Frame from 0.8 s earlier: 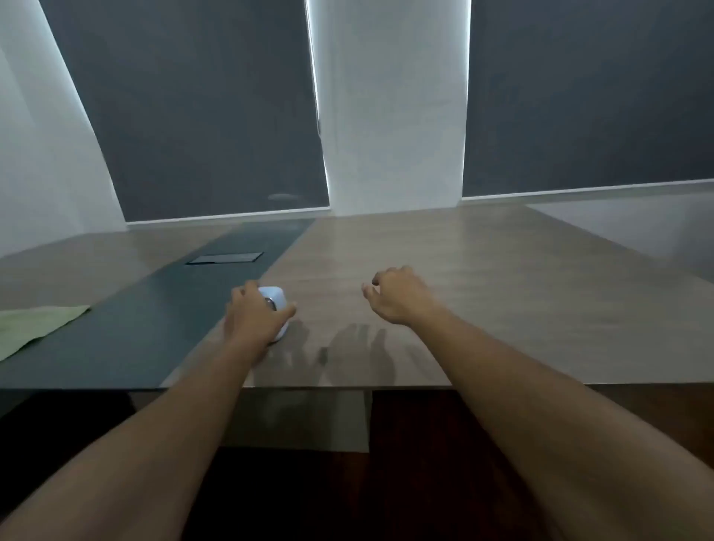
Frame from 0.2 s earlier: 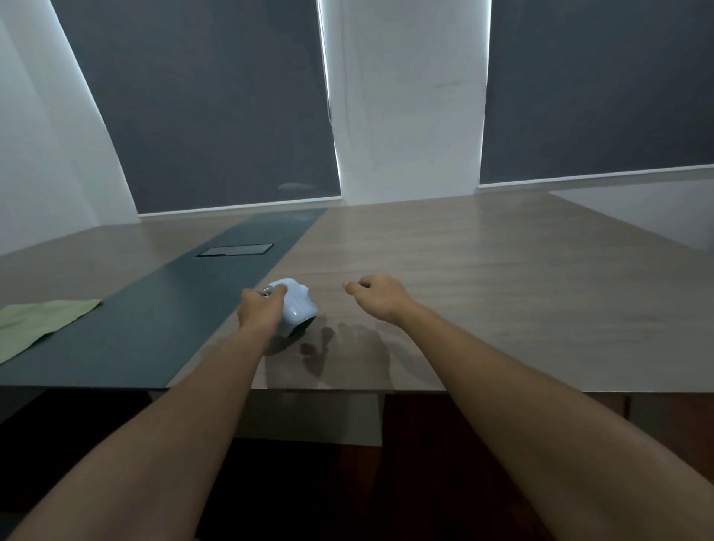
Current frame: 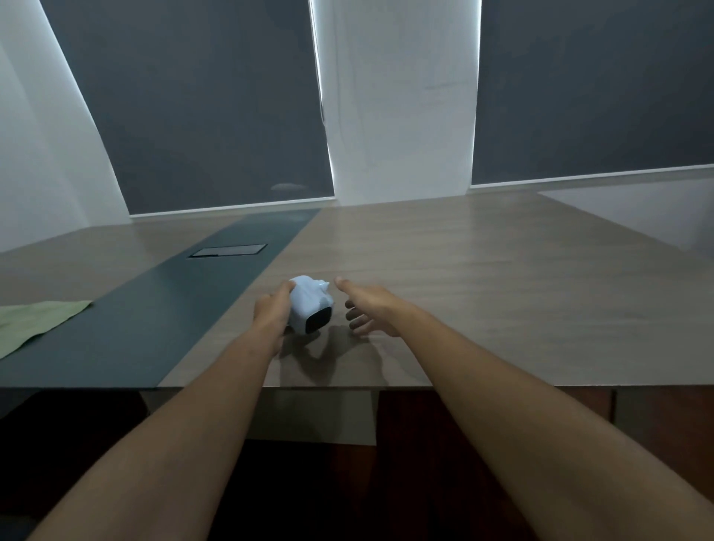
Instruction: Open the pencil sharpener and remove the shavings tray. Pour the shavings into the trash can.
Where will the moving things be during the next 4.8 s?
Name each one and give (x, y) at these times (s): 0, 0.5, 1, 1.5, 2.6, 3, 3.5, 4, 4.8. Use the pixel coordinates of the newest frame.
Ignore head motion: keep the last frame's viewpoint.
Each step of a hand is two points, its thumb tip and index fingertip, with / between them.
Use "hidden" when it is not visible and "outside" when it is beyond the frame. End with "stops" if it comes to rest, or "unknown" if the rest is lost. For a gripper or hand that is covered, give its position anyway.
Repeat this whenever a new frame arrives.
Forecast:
light blue pencil sharpener: (309, 305) (364, 292) (385, 293) (398, 310) hidden hidden hidden hidden hidden
translucent shavings tray: hidden hidden (457, 299) (521, 305) outside outside outside outside outside
left hand: (294, 283)/(292, 291) (349, 268)/(352, 275) (384, 279)/(369, 268) (413, 295)/(373, 274) outside outside outside outside outside
right hand: (336, 279)/(345, 305) (377, 280)/(376, 297) (469, 293)/(471, 293) (534, 309)/(546, 301) outside outside outside outside outside

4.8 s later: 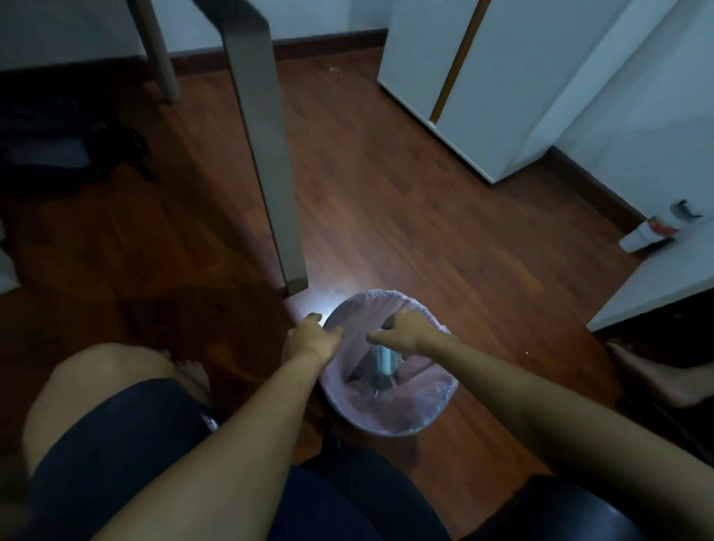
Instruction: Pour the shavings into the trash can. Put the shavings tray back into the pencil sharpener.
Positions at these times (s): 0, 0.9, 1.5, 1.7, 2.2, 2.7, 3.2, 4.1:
translucent shavings tray: (386, 357) outside hidden hidden hidden hidden hidden hidden
left hand: (339, 325)/(319, 313) outside unknown

